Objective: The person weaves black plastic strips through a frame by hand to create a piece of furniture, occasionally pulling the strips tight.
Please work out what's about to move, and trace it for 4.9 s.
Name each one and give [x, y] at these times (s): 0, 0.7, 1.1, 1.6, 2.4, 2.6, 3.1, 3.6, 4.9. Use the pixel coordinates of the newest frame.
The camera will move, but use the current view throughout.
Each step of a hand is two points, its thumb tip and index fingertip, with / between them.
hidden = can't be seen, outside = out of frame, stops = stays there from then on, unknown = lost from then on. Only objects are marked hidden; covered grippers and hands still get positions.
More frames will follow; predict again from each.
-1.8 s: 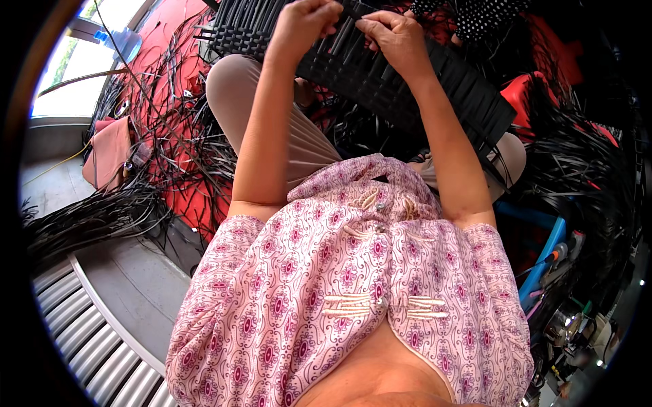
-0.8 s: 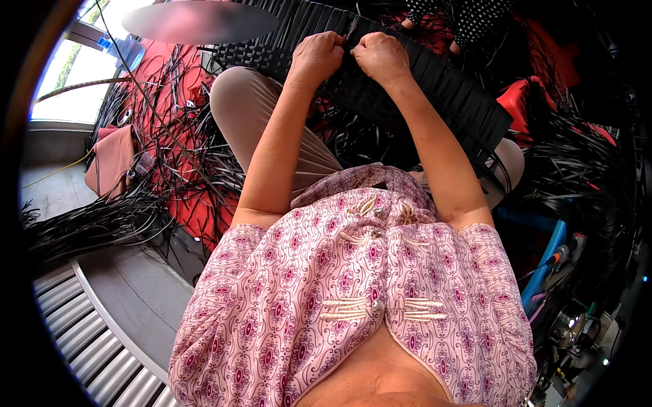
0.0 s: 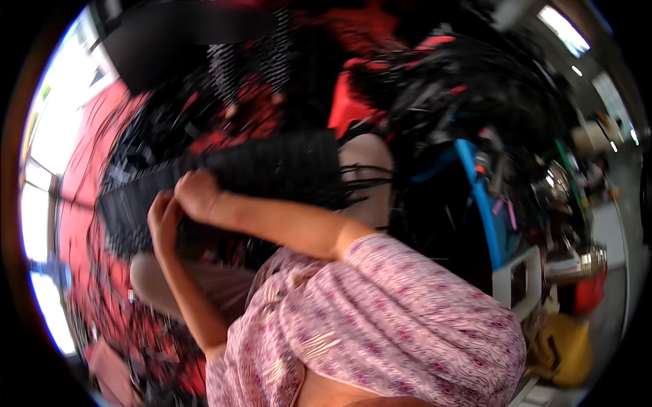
black woven rattan panel: [219, 188] [183, 191] [185, 183] [199, 175] [206, 172] [206, 171] [197, 171] [170, 180] [202, 165]
black plastic weaving strip: [174, 193] [140, 177] [148, 156] [167, 153] [165, 162] [166, 161] [150, 162] [113, 165] [147, 163]
left hand: [171, 184]/[172, 187] [127, 183]/[129, 184] [141, 162]/[144, 162] [169, 164]/[158, 167] [159, 167]/[159, 164] [160, 164]/[160, 165] [143, 164]/[141, 169] [109, 159]/[112, 163] [142, 169]/[140, 168]
right hand: [180, 188]/[183, 181] [146, 168]/[144, 159] [154, 150]/[155, 152] [161, 145]/[162, 149] [171, 157]/[177, 157] [171, 157]/[177, 152] [165, 166]/[160, 153] [116, 162]/[115, 161] [148, 161]/[155, 159]

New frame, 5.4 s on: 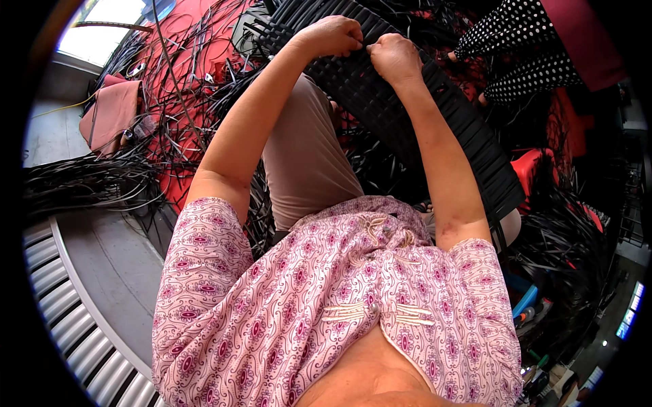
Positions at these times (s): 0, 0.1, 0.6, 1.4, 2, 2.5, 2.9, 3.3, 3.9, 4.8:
black woven rattan panel: [407, 104] [407, 104] [398, 90] [405, 98] [404, 96] [404, 88] [395, 104] [410, 111] [433, 87] [462, 149]
black plastic weaving strip: [365, 46] [364, 46] [340, 7] [362, 28] [351, 31] [337, 24] hidden hidden hidden hidden
left hand: [360, 44]/[354, 43] [358, 43]/[354, 42] outside [348, 33]/[342, 28] [341, 26]/[342, 22] [332, 33]/[327, 35] [289, 10]/[284, 12] [295, 4]/[292, 7] [295, 6]/[290, 9] [332, 105]/[332, 104]
right hand: [370, 47]/[378, 48] [368, 49]/[377, 46] outside [370, 23]/[367, 27] [357, 31]/[365, 34] [339, 32]/[345, 36] [445, 70]/[469, 57] [512, 183]/[519, 189] [545, 138]/[525, 144] [561, 171]/[551, 171]

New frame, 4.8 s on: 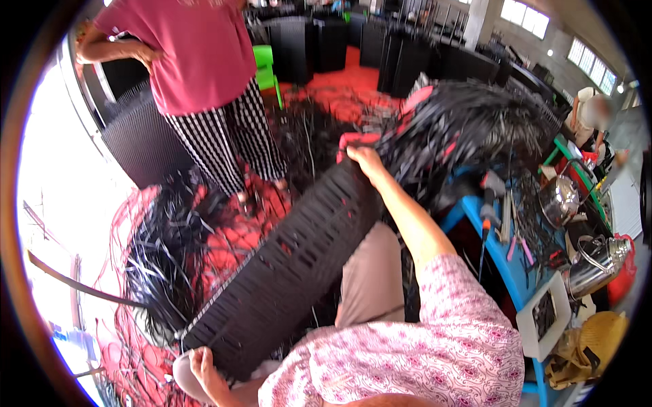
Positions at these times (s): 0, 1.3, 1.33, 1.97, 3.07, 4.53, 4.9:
black woven rattan panel: [285, 267] [279, 273] [281, 271] [280, 276] [265, 303] [273, 292] [275, 287]
left hand: [207, 351]/[208, 350] [216, 353]/[219, 356] [216, 353]/[219, 356] [219, 353]/[221, 357] [208, 353]/[205, 352] [231, 319]/[219, 323] [228, 323]/[217, 323]
right hand: [349, 150]/[349, 159] [358, 157]/[363, 160] [357, 157]/[363, 160] [504, 127]/[482, 125] [249, 240]/[246, 236] [227, 304]/[223, 305] [227, 314]/[228, 312]

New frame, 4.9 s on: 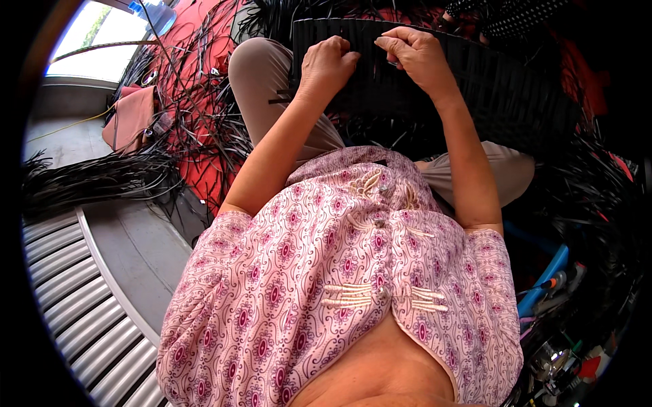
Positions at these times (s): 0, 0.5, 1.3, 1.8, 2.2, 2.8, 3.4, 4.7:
black plastic weaving strip: [369, 45] [357, 55] [343, 51] [312, 45] [326, 37] [334, 49] [327, 54] [303, 49]
left hand: [356, 54]/[343, 45] [350, 55]/[344, 46] [338, 52]/[334, 51] [306, 48]/[301, 50] [317, 37]/[318, 42] [329, 56]/[317, 53] [324, 56]/[318, 49] [307, 55]/[300, 55]
right hand: [380, 41]/[379, 43] [365, 51]/[372, 52] [352, 53]/[361, 51] [320, 46]/[319, 32] [334, 42]/[333, 38] [340, 46]/[344, 43] [334, 52]/[339, 49] [306, 41]/[307, 39]

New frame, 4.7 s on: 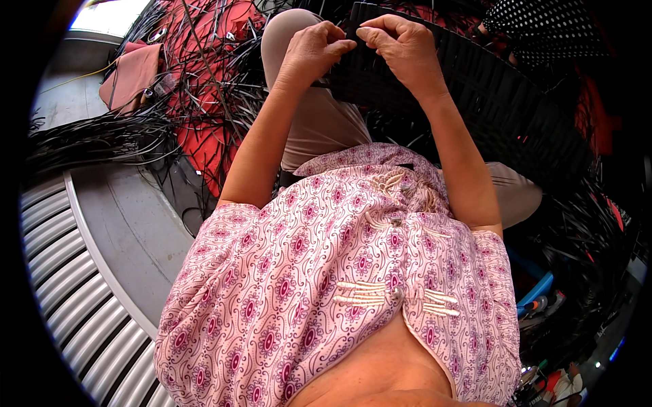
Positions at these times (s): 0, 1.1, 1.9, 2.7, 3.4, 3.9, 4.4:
black woven rattan panel: [474, 97] [472, 93] [463, 88] [467, 93] [474, 102] [488, 115] [500, 117]
black plastic weaving strip: [354, 37] [350, 45] [329, 40] [330, 35] [330, 35] [330, 35] hidden
left hand: [353, 43]/[342, 40] [346, 44]/[347, 36] [317, 39]/[318, 37] [302, 55]/[300, 39] [296, 54]/[291, 41] [286, 51]/[286, 46] [389, 74]/[389, 62]
right hand: [363, 31]/[363, 28] [358, 44]/[365, 45] [426, 82]/[432, 68] [426, 103]/[440, 89] [467, 126]/[488, 112] [487, 147]/[514, 136] [519, 154]/[540, 152]

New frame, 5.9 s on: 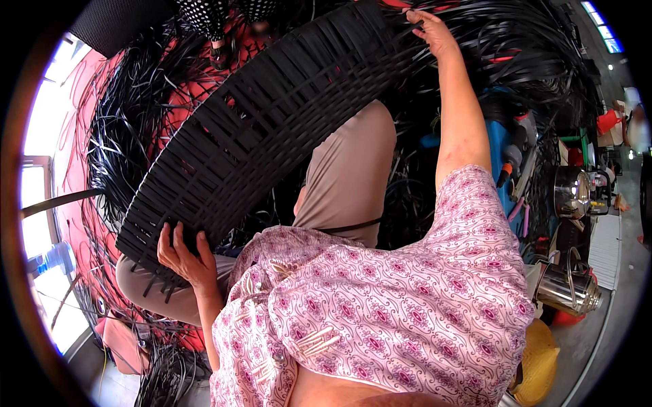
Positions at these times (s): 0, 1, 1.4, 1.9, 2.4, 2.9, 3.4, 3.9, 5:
black woven rattan panel: [250, 122] [249, 129] [236, 158] [218, 170] [207, 175] [231, 151] [224, 149] [222, 146] [213, 123]
left hand: [197, 233]/[178, 223] [197, 232]/[180, 224] [204, 232]/[183, 225] [217, 225]/[194, 214] [139, 256]/[124, 249] [127, 257]/[126, 256] [200, 231]/[186, 217] [211, 220]/[168, 202] [134, 217]/[123, 185]
right hand: [409, 14]/[408, 11] [414, 38]/[412, 40] [423, 31]/[424, 23] [328, 90]/[334, 67] [325, 69]/[329, 57] [321, 58]/[323, 50] [262, 136]/[257, 116] [330, 35]/[340, 23] [334, 41]/[340, 67]

